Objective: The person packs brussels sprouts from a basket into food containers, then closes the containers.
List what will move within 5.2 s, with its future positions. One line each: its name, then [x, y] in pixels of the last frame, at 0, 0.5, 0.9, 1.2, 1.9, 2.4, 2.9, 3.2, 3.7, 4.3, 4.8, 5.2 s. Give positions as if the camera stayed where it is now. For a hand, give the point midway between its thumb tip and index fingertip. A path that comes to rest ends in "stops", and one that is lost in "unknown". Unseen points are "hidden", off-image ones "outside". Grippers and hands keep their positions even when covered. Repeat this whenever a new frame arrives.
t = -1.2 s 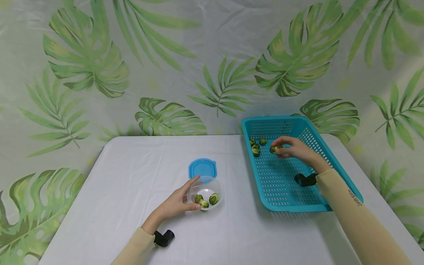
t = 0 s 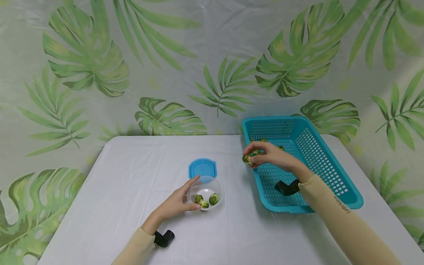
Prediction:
green brussels sprout: [246, 158] [234, 165] [226, 172] [218, 179] [210, 185] [208, 190] stops
right hand: [249, 156] [236, 163] [227, 170] [220, 177] [212, 184] [212, 183] [217, 176] [224, 171] [235, 163] [255, 152] [268, 146] [277, 143]

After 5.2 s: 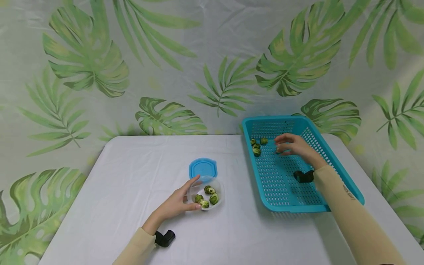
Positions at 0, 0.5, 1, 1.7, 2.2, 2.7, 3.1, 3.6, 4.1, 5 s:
green brussels sprout: [279, 149] [279, 149] [279, 149] [279, 150] [278, 148] [281, 146] [280, 147] [273, 149] [265, 152] [241, 162]
right hand: [278, 143] [281, 143] [281, 146] [279, 149] [280, 146] [282, 143] [280, 144] [274, 146] [266, 149] [242, 160]

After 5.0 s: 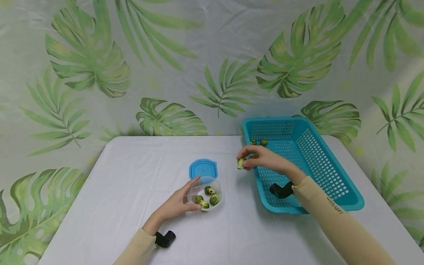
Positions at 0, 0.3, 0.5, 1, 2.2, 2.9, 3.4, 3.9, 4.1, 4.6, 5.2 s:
green brussels sprout: [241, 163] [235, 165] [231, 167] [220, 173] [201, 190] stops
right hand: [242, 161] [236, 163] [232, 165] [222, 171] [213, 184] [224, 171] [237, 160] [249, 151] [253, 149] [262, 145] [264, 146]

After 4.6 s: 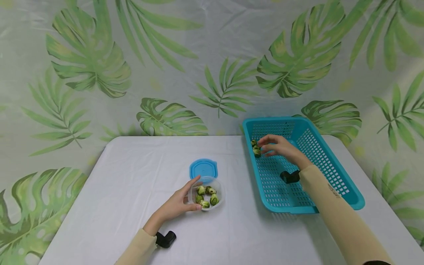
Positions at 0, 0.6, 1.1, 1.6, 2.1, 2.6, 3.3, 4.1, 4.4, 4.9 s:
green brussels sprout: [257, 152] [257, 152] [257, 152] [257, 153] [258, 152] [259, 151] [264, 146] [265, 150] [260, 153] [245, 161]
right hand: [262, 145] [264, 146] [262, 149] [260, 151] [260, 152] [262, 150] [267, 144] [268, 147] [263, 151] [248, 158]

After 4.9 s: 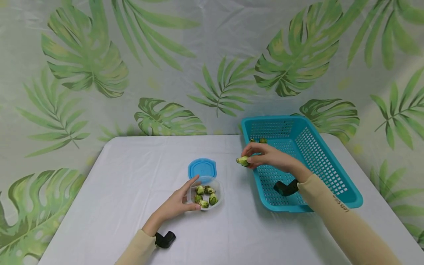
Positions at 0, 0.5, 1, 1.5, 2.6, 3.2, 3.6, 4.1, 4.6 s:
green brussels sprout: [243, 160] [231, 169] [219, 177] [212, 186] [205, 196] stops
right hand: [247, 158] [235, 165] [222, 173] [215, 181] [213, 185] [225, 167] [234, 155] [243, 144] [255, 133]

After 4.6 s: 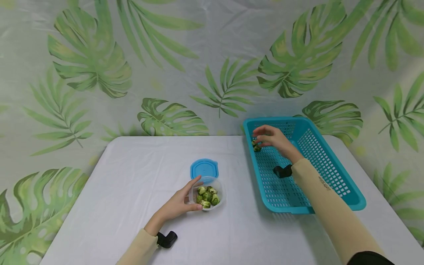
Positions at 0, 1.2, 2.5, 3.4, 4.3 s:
green brussels sprout: [257, 148] [257, 148] [258, 146] [264, 142] [252, 147]
right hand: [257, 134] [261, 145] [262, 144] [266, 140] [255, 145]

